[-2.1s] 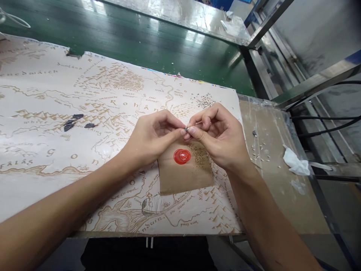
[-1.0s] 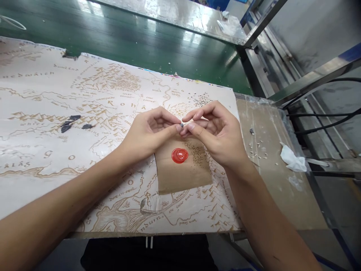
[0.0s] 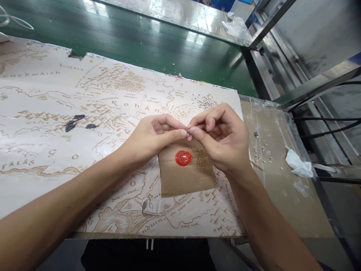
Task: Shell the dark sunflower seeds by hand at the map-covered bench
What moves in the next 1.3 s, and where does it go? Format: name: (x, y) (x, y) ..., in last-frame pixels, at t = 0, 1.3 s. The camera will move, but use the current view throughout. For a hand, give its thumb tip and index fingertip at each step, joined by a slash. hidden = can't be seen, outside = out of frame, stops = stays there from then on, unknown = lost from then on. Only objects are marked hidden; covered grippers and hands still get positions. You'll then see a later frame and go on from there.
left hand: (196, 134)/(188, 131) (77, 120)/(69, 115)
right hand: (187, 128)/(211, 131) (210, 120)/(212, 120)

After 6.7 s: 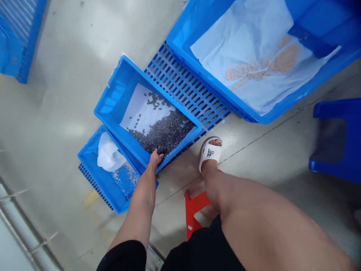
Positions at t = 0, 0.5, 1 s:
handful of dark seeds: (160, 153) (144, 146) (132, 151)
left hand: (163, 150)/(159, 148) (151, 143)/(149, 143) (128, 136)/(132, 136)

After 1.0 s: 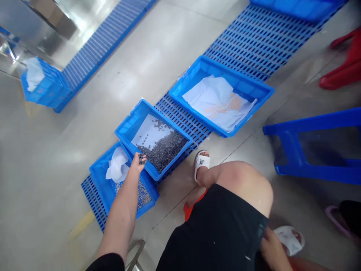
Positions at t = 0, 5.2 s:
right hand: (245, 223)/(243, 221) outside

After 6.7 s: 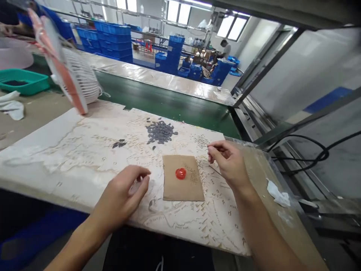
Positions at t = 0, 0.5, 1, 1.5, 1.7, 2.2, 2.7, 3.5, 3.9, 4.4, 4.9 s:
left hand: (146, 179)/(148, 179) (171, 143)/(176, 145) (170, 145)/(174, 144) (168, 139)/(169, 137) (167, 140)/(169, 137) (165, 140)/(167, 136) (165, 139)/(166, 138) (164, 140)/(164, 139) (165, 140)/(166, 141) (175, 142)/(175, 144) (172, 143)/(174, 141)
right hand: (207, 147)/(208, 147) (220, 156)/(219, 161) (217, 155)/(214, 158) (208, 150)/(203, 149) (201, 149)/(196, 150) (200, 154)/(200, 154) (193, 148)/(194, 148) (196, 147)/(194, 149) (194, 148)/(191, 151) (188, 162)/(186, 167) (188, 166)/(184, 173)

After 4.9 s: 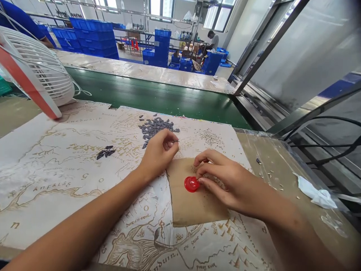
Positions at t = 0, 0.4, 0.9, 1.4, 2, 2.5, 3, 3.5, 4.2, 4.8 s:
small dark seed: hidden hidden (184, 144) (193, 153) (196, 157) (195, 158) (195, 157) (197, 157) (199, 154) (199, 153)
left hand: (175, 144)/(177, 142) (175, 145)/(177, 143) (181, 145)/(185, 145) (190, 153)/(193, 154) (194, 157)/(197, 157) (193, 158)/(195, 159) (193, 158)/(195, 159) (192, 158)/(195, 158) (198, 155)/(198, 154) (195, 155)/(196, 156)
right hand: (203, 176)/(200, 186) (203, 179)/(198, 188) (209, 161)/(206, 166) (202, 152)/(202, 155) (196, 152)/(198, 155) (195, 156)/(196, 157) (195, 155)/(197, 157) (196, 156)/(197, 157) (200, 150)/(199, 152) (199, 150)/(199, 152)

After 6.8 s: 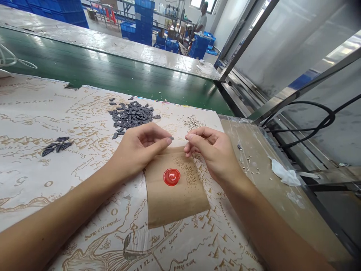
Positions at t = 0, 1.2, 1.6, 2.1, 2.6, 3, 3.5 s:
small dark seed: (171, 139) (175, 142) (174, 142) (180, 147) (181, 153) (181, 159) (177, 153)
crumpled white tissue: (285, 173) (285, 173) (285, 173) (294, 160) (172, 145) (193, 145) (212, 141)
left hand: (174, 140)/(172, 141) (176, 143)/(172, 143) (175, 145)/(169, 143) (180, 148)/(175, 149) (180, 155)/(176, 147) (185, 158)/(180, 158) (182, 155)/(175, 155)
right hand: (184, 135)/(187, 140) (223, 146)/(225, 152) (263, 171)/(250, 171) (286, 160)/(277, 157) (173, 145)/(172, 139) (190, 140)/(191, 138) (213, 135)/(214, 137)

